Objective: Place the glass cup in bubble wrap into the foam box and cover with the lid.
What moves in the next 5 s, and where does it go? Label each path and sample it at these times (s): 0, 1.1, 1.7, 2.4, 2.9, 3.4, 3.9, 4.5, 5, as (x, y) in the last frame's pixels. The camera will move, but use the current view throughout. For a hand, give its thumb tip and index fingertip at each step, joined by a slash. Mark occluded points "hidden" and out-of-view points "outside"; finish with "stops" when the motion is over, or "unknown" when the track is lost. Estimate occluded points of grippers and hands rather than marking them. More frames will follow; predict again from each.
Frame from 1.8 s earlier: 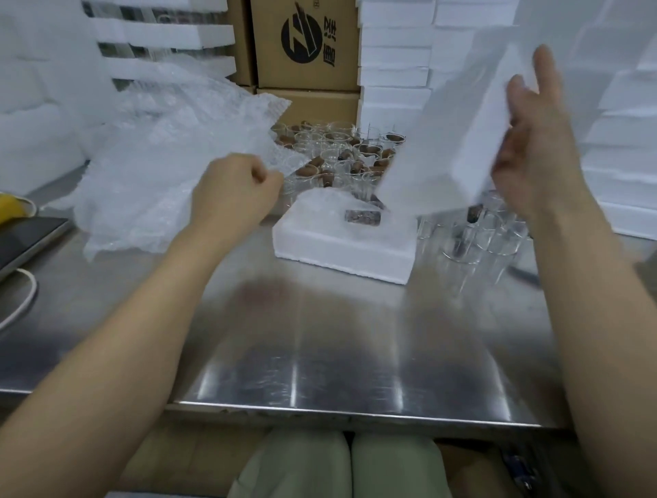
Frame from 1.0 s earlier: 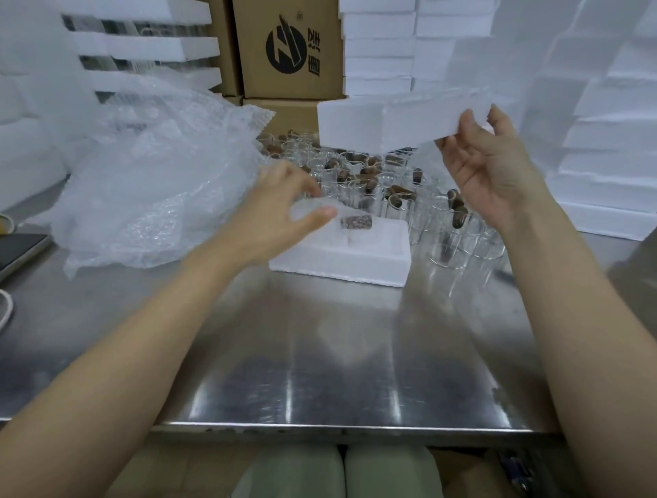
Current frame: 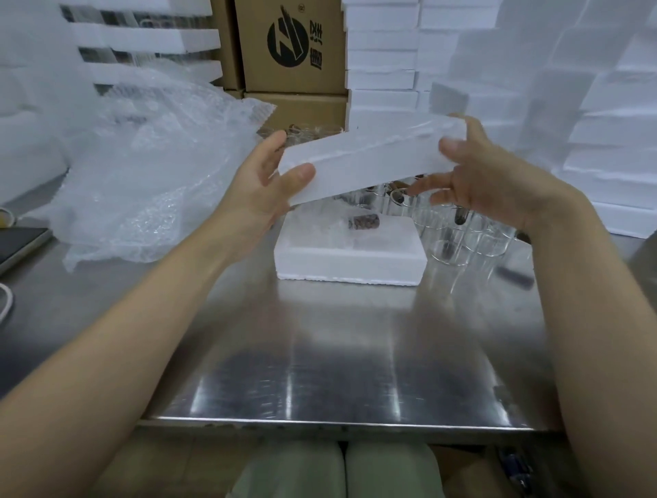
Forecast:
white foam lid: (370, 159) (349, 217) (347, 217) (326, 174) (324, 193) (322, 206) (312, 207) (302, 213) (303, 187)
white foam box base: (350, 253) (350, 253) (344, 264) (331, 223) (325, 238) (319, 250) (310, 249) (298, 258) (294, 233)
left hand: (320, 166)/(289, 134) (296, 241)/(307, 185) (304, 258)/(303, 184) (283, 222)/(277, 146) (267, 170)/(305, 187) (273, 192)/(304, 204) (265, 192)/(296, 199) (261, 199)/(262, 210) (243, 172)/(253, 195)
right hand: (428, 146)/(424, 123) (394, 237)/(364, 199) (395, 236)/(371, 191) (390, 140)/(356, 169) (386, 170)/(358, 181) (376, 187)/(353, 204) (369, 183)/(347, 208) (361, 201)/(339, 213) (366, 179)/(342, 193)

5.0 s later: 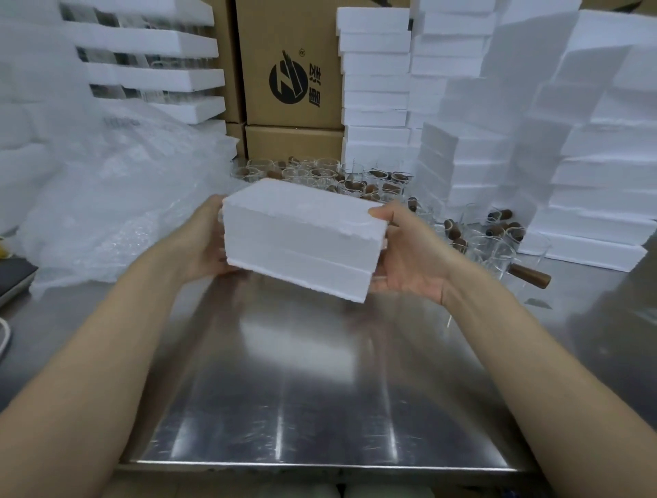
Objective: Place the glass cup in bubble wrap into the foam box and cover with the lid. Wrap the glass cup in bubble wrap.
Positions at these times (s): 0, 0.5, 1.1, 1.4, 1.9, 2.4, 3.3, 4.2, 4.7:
white foam lid: (305, 223) (302, 200) (343, 232) (365, 251) (590, 259) (613, 256) (568, 238) stops
white foam box base: (298, 270) (306, 250) (336, 286) (354, 309) (564, 314) (595, 302) (562, 278) (548, 273) (548, 273)
white foam box half: hidden (649, 70) (649, 70) (649, 70) (649, 70) (649, 70) (649, 70) outside (304, 158)
white foam box half: hidden (621, 106) (621, 106) (621, 106) (621, 106) (621, 106) (621, 106) outside (361, 241)
glass cup with wooden handle: (494, 260) (494, 260) (505, 262) (471, 245) hidden hidden hidden hidden hidden
left hand: (247, 207)/(256, 229) (254, 191)/(281, 200) (291, 210)/(313, 224) (310, 225)/(327, 241) (498, 232)/(502, 251) (519, 222)/(524, 241) (488, 210)/(473, 228) (655, 44)/(601, 58) (288, 182)/(322, 191)
right hand: (366, 217)/(343, 229) (390, 186)/(373, 201) (499, 226)/(487, 230) (466, 224)/(474, 225) (644, 223)/(616, 240) outside/(652, 254) (634, 227)/(634, 230) unknown

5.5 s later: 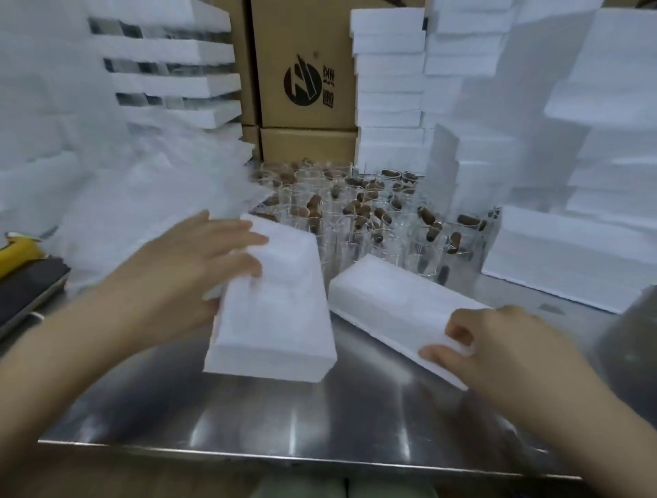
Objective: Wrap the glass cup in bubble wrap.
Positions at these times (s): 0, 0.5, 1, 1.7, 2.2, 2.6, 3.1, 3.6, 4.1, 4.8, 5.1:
white foam box half: (275, 303) (315, 329) (333, 305) (349, 306) stops
white foam box half: (406, 316) (408, 327) (416, 309) (439, 320) stops
glass cup with wooden handle: hidden hidden (360, 237) (379, 237) (379, 194) (381, 206) (385, 199) (383, 209) (375, 209) (379, 197) (378, 190)
left hand: (241, 306)/(264, 277) (301, 318)/(318, 305) (321, 271)/(344, 270) (351, 221)/(369, 223) (364, 196)/(368, 194) (361, 213)/(362, 193) (363, 198)/(368, 184) (344, 195)/(350, 202) (348, 194)/(358, 201) (366, 210)/(372, 207) (352, 209)/(360, 205)
right hand: (410, 338)/(449, 339) (371, 378)/(351, 320) (391, 357)/(371, 332) (382, 239)/(403, 250) (370, 226)/(388, 170) (367, 236)/(381, 180) (371, 228)/(384, 177) (401, 189)/(369, 235) (394, 190)/(375, 206) (389, 199)/(388, 185) (375, 211)/(404, 164)

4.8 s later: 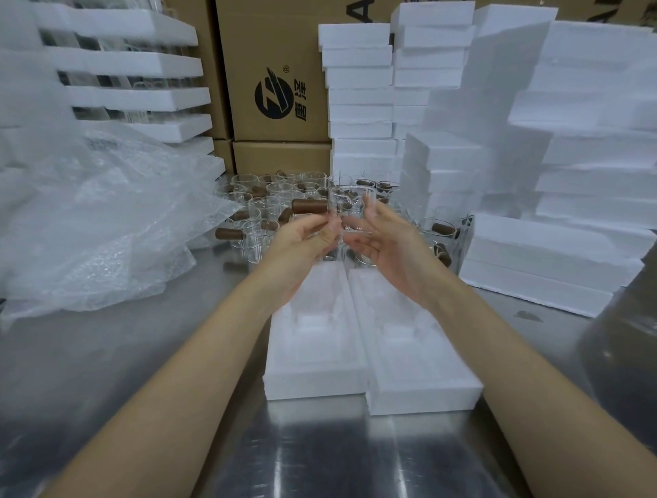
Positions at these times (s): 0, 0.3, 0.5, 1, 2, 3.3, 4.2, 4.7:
glass cup with wooden handle: (349, 208) (347, 201) (342, 203) (330, 203) (349, 203) (371, 224) (397, 239) (402, 236)
bubble wrap bag: hidden hidden hidden hidden hidden (349, 202) (337, 216) (287, 159)
left hand: (336, 223)/(343, 219) (321, 221)/(330, 217) (336, 208)/(341, 213) (341, 213)/(329, 207) (319, 207)/(330, 199) (314, 237)/(300, 241) (309, 248)/(304, 205) (252, 192)/(252, 154)
right hand: (358, 210)/(358, 196) (344, 223)/(372, 174) (342, 230)/(367, 178) (350, 230)/(368, 174) (383, 201)/(383, 193) (399, 196)/(397, 195) (381, 208)/(391, 214) (413, 182)/(411, 199)

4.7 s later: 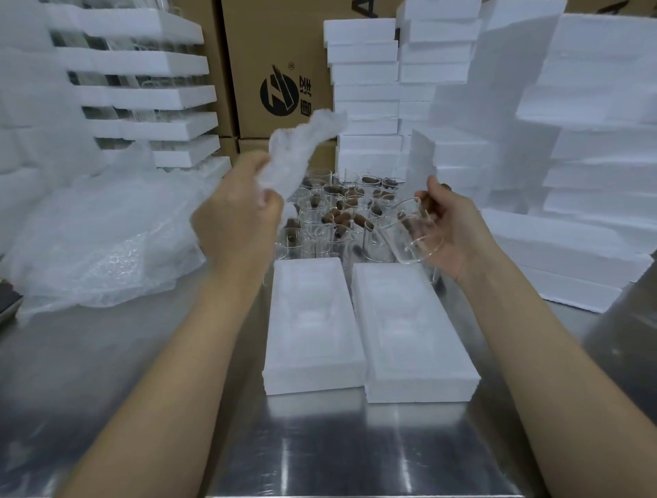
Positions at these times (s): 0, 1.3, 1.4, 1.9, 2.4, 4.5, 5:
glass cup with wooden handle: (409, 232) (397, 217) (389, 216) (390, 218) (389, 212) hidden (336, 196)
bubble wrap bag: (295, 156) (328, 210) (322, 208) (355, 217) (351, 224) (389, 222) (393, 230)
left hand: (261, 189)/(260, 152) (296, 226)/(303, 226) (300, 215)/(296, 222) (321, 217)/(329, 210) (326, 233)/(325, 234) (329, 189)/(337, 187) (357, 190)/(337, 169)
right hand: (420, 178)/(418, 195) (413, 171)/(414, 194) (408, 174)/(412, 196) (407, 171)/(409, 192) (416, 154)/(405, 187) unknown

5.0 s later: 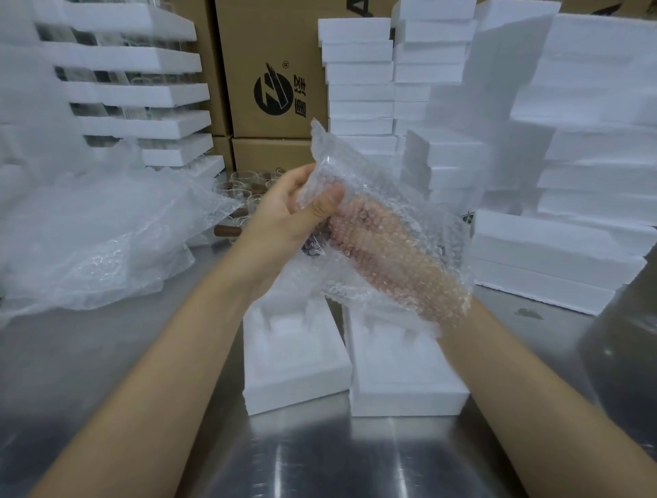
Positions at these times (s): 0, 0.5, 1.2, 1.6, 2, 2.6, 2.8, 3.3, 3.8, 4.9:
glass cup with wooden handle: (326, 195) (304, 197) (313, 208) (347, 220) (354, 224) (387, 270) (377, 262) (345, 235) (353, 225) (339, 224)
bubble wrap bag: (385, 231) (361, 217) (368, 180) (383, 188) (375, 196) (391, 236) (386, 227) (358, 207) (353, 225) (339, 224)
left hand: (348, 189)/(328, 168) (322, 186)/(307, 176) (325, 195)/(307, 189) (359, 228)/(336, 201) (368, 236)/(340, 201) (384, 301)/(394, 231) (369, 288)/(384, 245) (354, 236)/(355, 229) (362, 233)/(353, 207) (310, 213)/(321, 220)

